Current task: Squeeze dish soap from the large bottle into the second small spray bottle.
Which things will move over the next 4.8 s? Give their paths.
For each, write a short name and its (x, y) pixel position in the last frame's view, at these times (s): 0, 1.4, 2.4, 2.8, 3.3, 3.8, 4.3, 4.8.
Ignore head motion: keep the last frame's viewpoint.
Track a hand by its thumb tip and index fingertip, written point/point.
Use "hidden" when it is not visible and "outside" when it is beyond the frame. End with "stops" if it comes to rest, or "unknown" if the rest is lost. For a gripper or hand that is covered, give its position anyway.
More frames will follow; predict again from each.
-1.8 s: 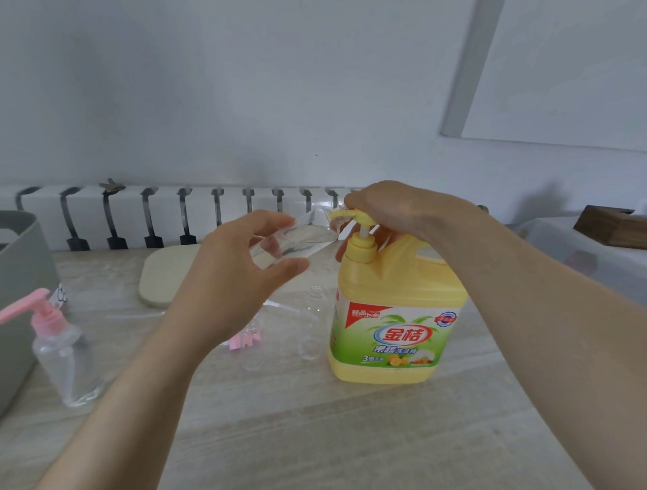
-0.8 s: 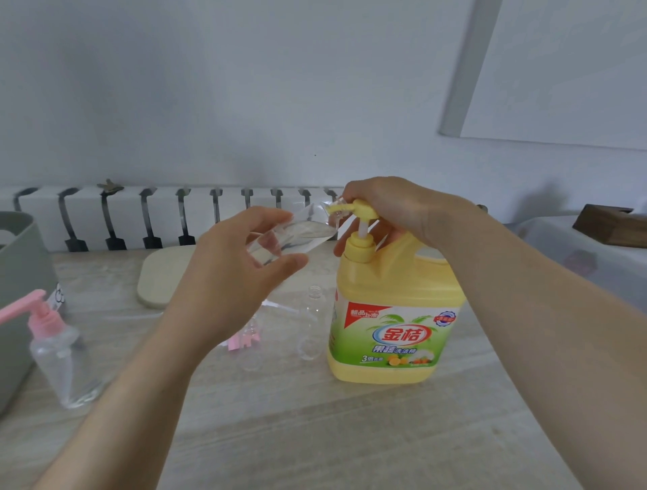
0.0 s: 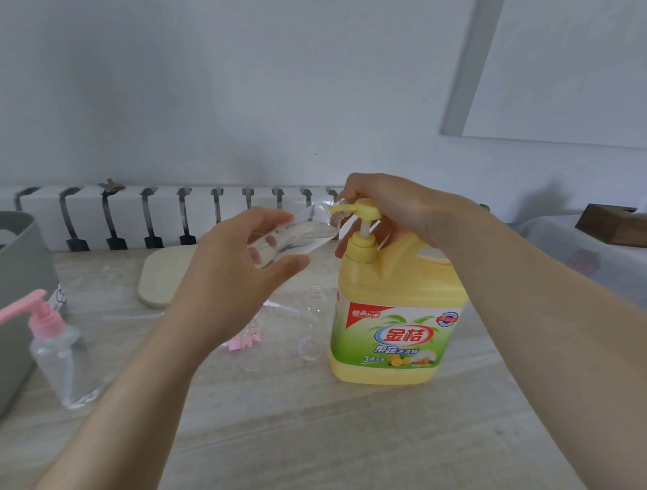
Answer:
right hand: (339, 198)/(332, 232) (335, 190)/(331, 222) (354, 211)/(353, 229) (337, 186)/(336, 216) (341, 199)/(336, 236) (349, 206)/(361, 222) (335, 188)/(334, 217) (343, 197)/(338, 227)

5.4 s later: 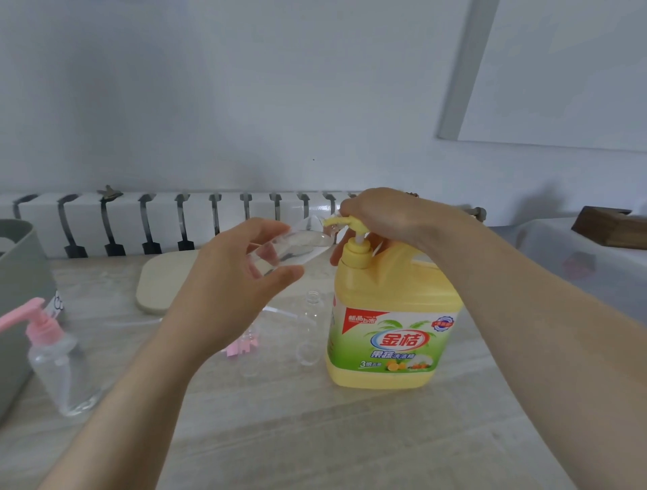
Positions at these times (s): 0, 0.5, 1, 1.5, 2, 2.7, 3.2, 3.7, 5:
right hand: (346, 211)/(353, 230) (332, 192)/(332, 220) (345, 206)/(338, 231) (345, 210)/(343, 228) (334, 191)/(331, 219) (343, 208)/(346, 245) (347, 209)/(357, 228) (331, 197)/(332, 222) (331, 201)/(329, 231)

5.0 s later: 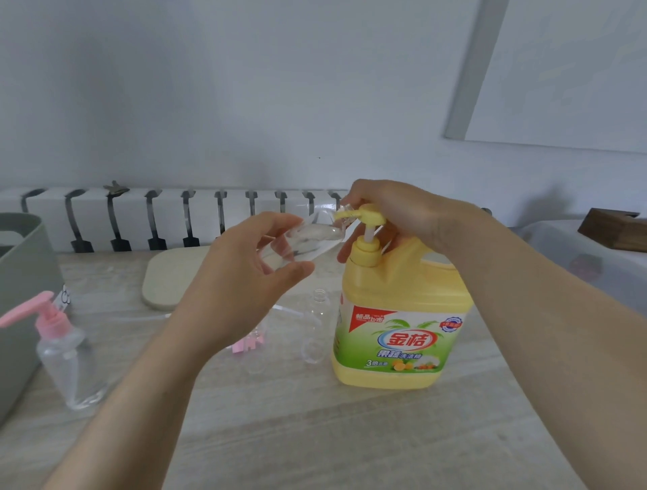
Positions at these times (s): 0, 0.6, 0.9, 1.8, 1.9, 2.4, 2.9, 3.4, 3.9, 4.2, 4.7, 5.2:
right hand: (340, 199)/(337, 229) (344, 200)/(338, 230) (355, 206)/(365, 227) (340, 195)/(336, 220) (341, 195)/(335, 224) (351, 207)/(356, 245) (343, 203)/(337, 232) (342, 197)/(336, 227) (354, 204)/(365, 228) (355, 207)/(365, 222) (340, 191)/(338, 217) (356, 206)/(351, 233)

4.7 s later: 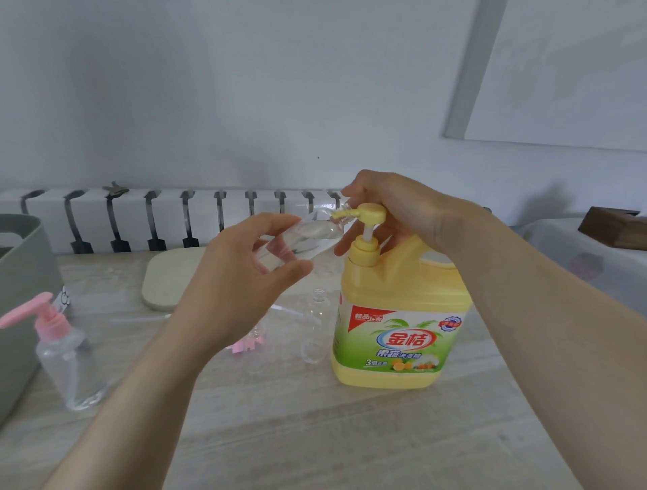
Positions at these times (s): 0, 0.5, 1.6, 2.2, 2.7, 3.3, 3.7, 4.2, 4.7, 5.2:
right hand: (338, 190)/(337, 217) (355, 205)/(350, 233) (341, 198)/(335, 230) (356, 206)/(369, 217) (337, 191)/(336, 219) (345, 199)/(345, 229) (356, 207)/(366, 227) (345, 205)/(343, 235) (341, 199)/(343, 226) (365, 202)/(370, 220)

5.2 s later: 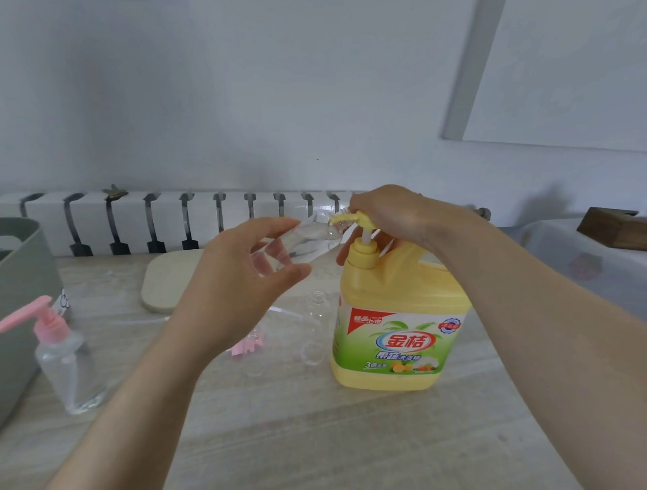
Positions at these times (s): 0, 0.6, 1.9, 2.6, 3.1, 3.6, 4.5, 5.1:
left hand: (311, 263)/(304, 217) (313, 265)/(307, 220) (311, 268)/(305, 224) (317, 267)/(309, 229) (314, 271)/(305, 233) stops
right hand: (363, 204)/(369, 222) (341, 204)/(341, 233) (353, 212)/(364, 224) (345, 200)/(333, 235) (359, 210)/(354, 234) (343, 201)/(332, 239) (357, 203)/(348, 225) (345, 202)/(332, 238)

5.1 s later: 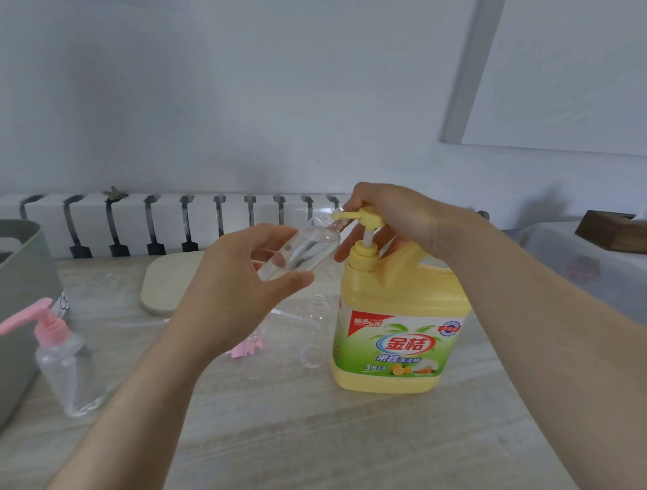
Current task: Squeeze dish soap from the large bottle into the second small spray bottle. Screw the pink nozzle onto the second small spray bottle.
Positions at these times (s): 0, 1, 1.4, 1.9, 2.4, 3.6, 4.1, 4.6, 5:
small clear spray bottle: (302, 252) (300, 249) (301, 250) (300, 250) (271, 264) (164, 370) (164, 374) (153, 375) (153, 372)
pink spray nozzle with tube: (247, 348) (247, 348) (247, 348) (247, 348) (247, 348) (247, 348) (216, 334) (185, 320) (169, 281)
left hand: (316, 275)/(308, 240) (308, 266)/(304, 223) (312, 271)/(305, 233) (306, 271)/(295, 234) (285, 286)/(267, 253) (184, 386)/(159, 358) (179, 390)/(157, 362) (169, 387)/(141, 364) (172, 385)/(146, 361)
right hand: (345, 205)/(332, 241) (359, 212)/(354, 230) (345, 200)/(335, 232) (346, 199)/(331, 232) (352, 194)/(345, 230) (243, 340)/(221, 310) (231, 339)/(224, 356) (214, 325)/(200, 327) (157, 284)/(164, 289)

